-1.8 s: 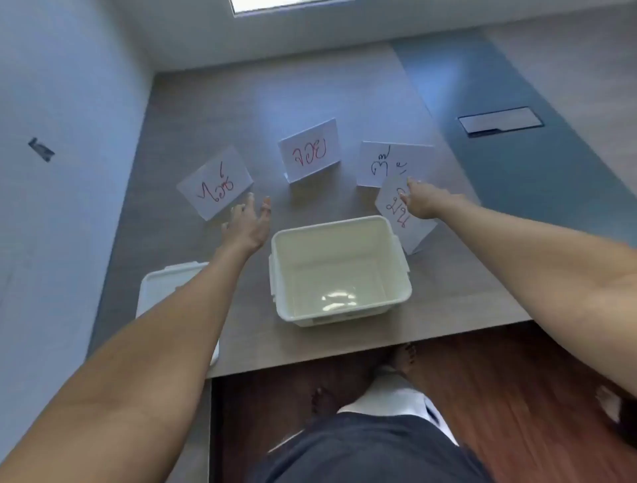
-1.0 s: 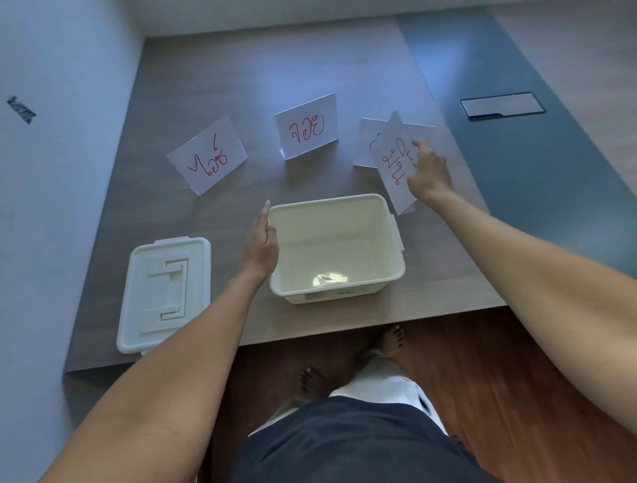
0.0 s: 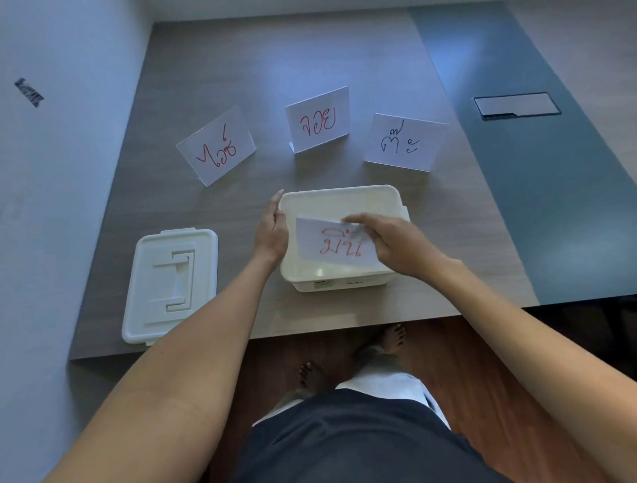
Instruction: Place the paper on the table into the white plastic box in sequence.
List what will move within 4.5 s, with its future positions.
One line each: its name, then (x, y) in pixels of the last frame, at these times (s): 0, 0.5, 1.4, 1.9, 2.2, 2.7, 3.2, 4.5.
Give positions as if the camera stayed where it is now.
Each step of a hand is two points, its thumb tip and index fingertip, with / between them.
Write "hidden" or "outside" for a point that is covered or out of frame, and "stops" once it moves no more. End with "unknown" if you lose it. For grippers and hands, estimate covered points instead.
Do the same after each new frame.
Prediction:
white card with red writing มิน: (340, 243) (337, 270) (346, 273) (346, 273) (346, 273) (346, 273) hidden hidden
white card with black writing ต๊ะ: (405, 142) (405, 142) (402, 139) (400, 139) (375, 131) (348, 181) (340, 263) (351, 263)
right hand: (376, 232)/(349, 219) (372, 258)/(353, 263) (415, 139)/(421, 117) (429, 133)/(416, 131) (405, 116)/(395, 113) (383, 168)/(372, 163) (378, 261)/(355, 252) (332, 114)/(318, 87)

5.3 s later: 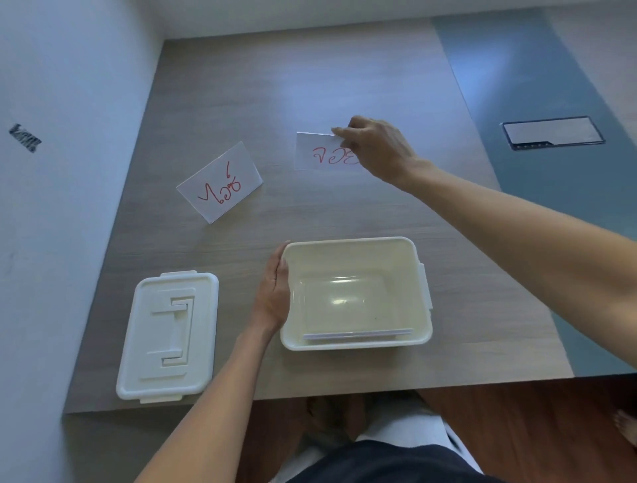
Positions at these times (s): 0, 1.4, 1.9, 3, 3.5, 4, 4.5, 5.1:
white card with red writing จอย: (333, 151) (342, 335) (359, 331) (359, 331) (359, 331) (359, 331) hidden hidden
white card with red writing ไอซ์: (220, 183) (220, 183) (220, 183) (228, 197) (283, 176) (334, 201) (348, 318) (351, 321)
right hand: (351, 138)/(337, 127) (359, 327)/(350, 325) (319, 210)/(311, 214) (248, 173)/(237, 174) (311, 153)/(297, 155) (367, 191)/(351, 178) (387, 320)/(359, 305) (351, 286)/(345, 275)

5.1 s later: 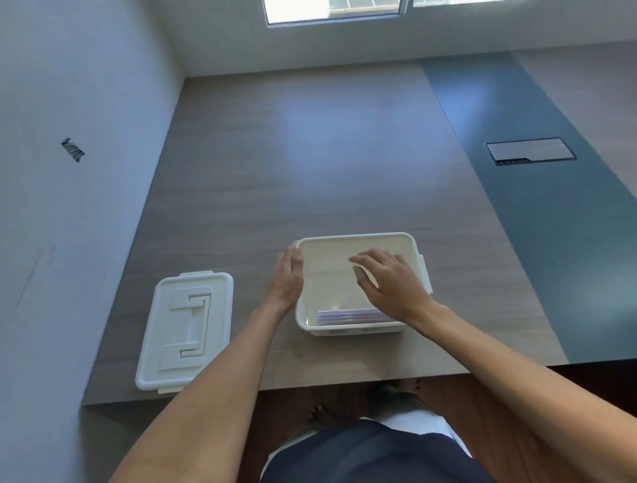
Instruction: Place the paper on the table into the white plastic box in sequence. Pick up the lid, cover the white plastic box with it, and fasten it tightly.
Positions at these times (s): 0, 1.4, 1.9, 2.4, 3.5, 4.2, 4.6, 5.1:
white plastic lid with handle: (186, 331) (185, 336) (177, 316) (247, 236) (361, 278) (355, 271) (353, 269) (352, 265)
left hand: (298, 249)/(301, 241) (161, 389)/(163, 391) (122, 374)/(131, 364) (184, 262)/(189, 255) (303, 272)/(297, 269) (305, 267)/(289, 269) (299, 262)/(301, 259) (296, 263)/(282, 247)
right hand: (360, 270)/(353, 262) (190, 297)/(200, 277) (196, 265)/(209, 266) (289, 199)/(303, 207) (418, 264)/(429, 275) (397, 255)/(396, 263) (404, 247)/(406, 256) (411, 250)/(418, 234)

